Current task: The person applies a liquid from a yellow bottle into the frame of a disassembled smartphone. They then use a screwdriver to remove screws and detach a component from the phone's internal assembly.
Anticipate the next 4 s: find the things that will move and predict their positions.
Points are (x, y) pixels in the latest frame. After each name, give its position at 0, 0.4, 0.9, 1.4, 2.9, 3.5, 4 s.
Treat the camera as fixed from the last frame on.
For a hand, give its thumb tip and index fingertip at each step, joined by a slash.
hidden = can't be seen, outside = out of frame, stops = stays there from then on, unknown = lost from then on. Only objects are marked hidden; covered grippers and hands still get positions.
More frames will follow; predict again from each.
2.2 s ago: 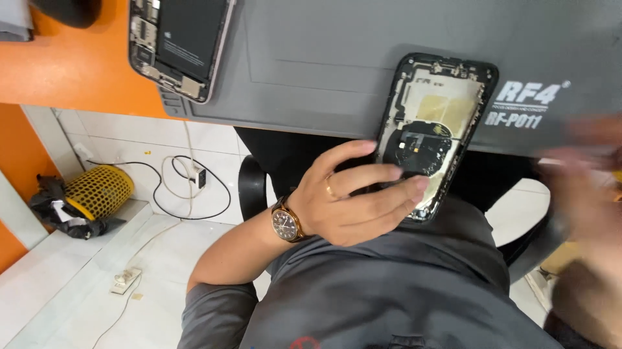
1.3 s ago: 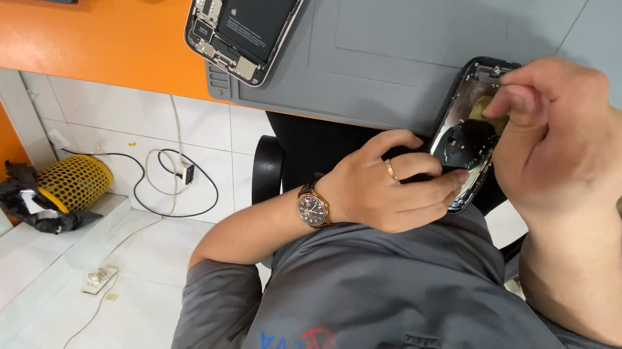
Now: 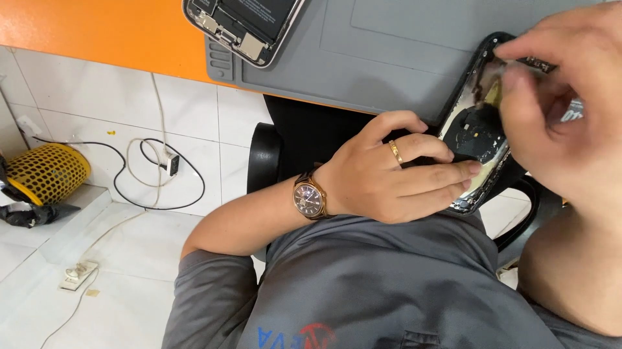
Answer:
right hand: (521, 66)/(509, 50) (521, 40)/(510, 28) (513, 46)/(503, 30) (504, 53)/(527, 29) (538, 28)/(523, 37) (536, 29)/(523, 39) (520, 56)/(514, 53)

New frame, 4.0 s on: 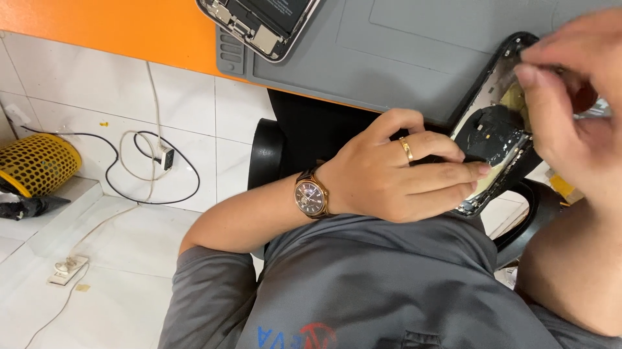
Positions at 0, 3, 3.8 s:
black phone housing with charging coil: (496, 126) (533, 103) (536, 100)
yellow needle-tip bottle: hidden (615, 158) (605, 141)
left hand: (475, 172)/(477, 179) (500, 155)/(493, 161) (496, 152)/(503, 155)
right hand: (532, 61)/(527, 58) (566, 169)/outside (565, 131)/outside

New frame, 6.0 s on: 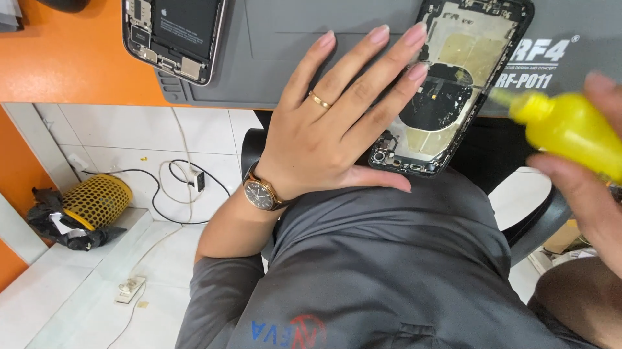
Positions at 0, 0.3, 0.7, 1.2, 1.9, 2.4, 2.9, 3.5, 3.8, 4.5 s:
yellow needle-tip bottle: (573, 131) (539, 167) (533, 172) (527, 173) (505, 168) (509, 178) (537, 185) (553, 185) (537, 189) hidden
left hand: (416, 199)/(420, 68) (415, 198)/(418, 69) (406, 202)/(417, 70) (411, 197)/(416, 70) (413, 198)/(417, 69) (411, 197)/(414, 70) (408, 195)/(414, 70) (411, 195)/(416, 69) (413, 195)/(416, 69) (415, 193)/(383, 78)
right hand: (536, 166)/(582, 94) (547, 198)/(532, 137) (538, 197)/(525, 137) (536, 200)/(519, 138) (502, 194)/(496, 131) (512, 204)/(496, 142) (547, 215)/(529, 150) (562, 220)/(550, 153) (562, 217)/(539, 158) (530, 201)/(524, 133)

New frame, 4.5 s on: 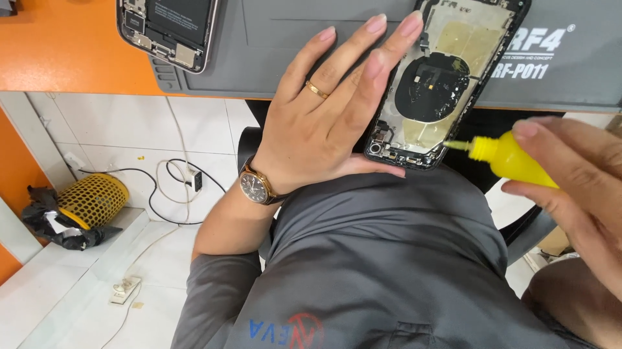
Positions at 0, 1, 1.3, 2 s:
black phone housing with charging coil: (441, 75) (460, 71) (458, 72) (455, 74)
yellow needle-tip bottle: hidden (497, 142) (487, 143) (492, 177)
left hand: (415, 184)/(383, 63) (426, 183)/(382, 47) (426, 183)/(383, 43) (425, 185)/(382, 41)
right hand: (530, 193)/(525, 124) (486, 162)/(504, 104) (482, 157)/(495, 106) (492, 196)/(489, 141)

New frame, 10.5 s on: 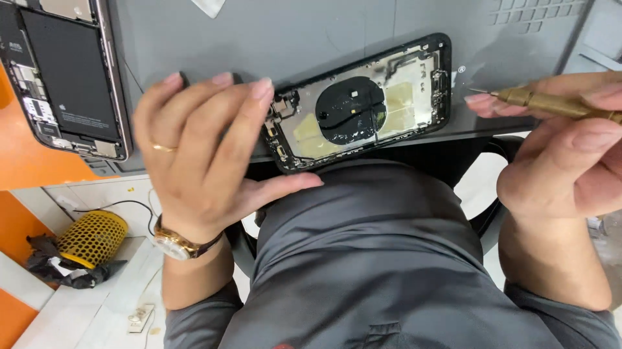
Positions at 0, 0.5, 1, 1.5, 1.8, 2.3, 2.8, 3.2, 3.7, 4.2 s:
black phone housing with charging coil: (358, 105) (378, 125) (383, 129) (382, 126) (382, 128) (380, 129) (398, 137) (432, 152) (434, 157) (433, 157)
gold precision screwdriver: (569, 108) (519, 152) (464, 152) (463, 145) (463, 146) (469, 151) (448, 155) (449, 159) (450, 169) (451, 171)
left hand: (326, 183)/(269, 95) (352, 196)/(317, 122) (364, 203)/(317, 128) (364, 200)/(320, 130) (361, 200)/(319, 130) (364, 199)/(322, 132) (338, 161)/(352, 160) (397, 195)/(393, 193) (401, 187)/(395, 189) (402, 183)/(396, 187)
right hand: (597, 115)/(531, 100) (500, 152)/(506, 130) (455, 151)/(454, 129) (452, 145)/(452, 123) (454, 145)/(455, 126) (459, 149)/(463, 123) (439, 159)/(443, 141) (442, 162)/(444, 139) (446, 168)/(445, 145) (441, 174)/(442, 150)

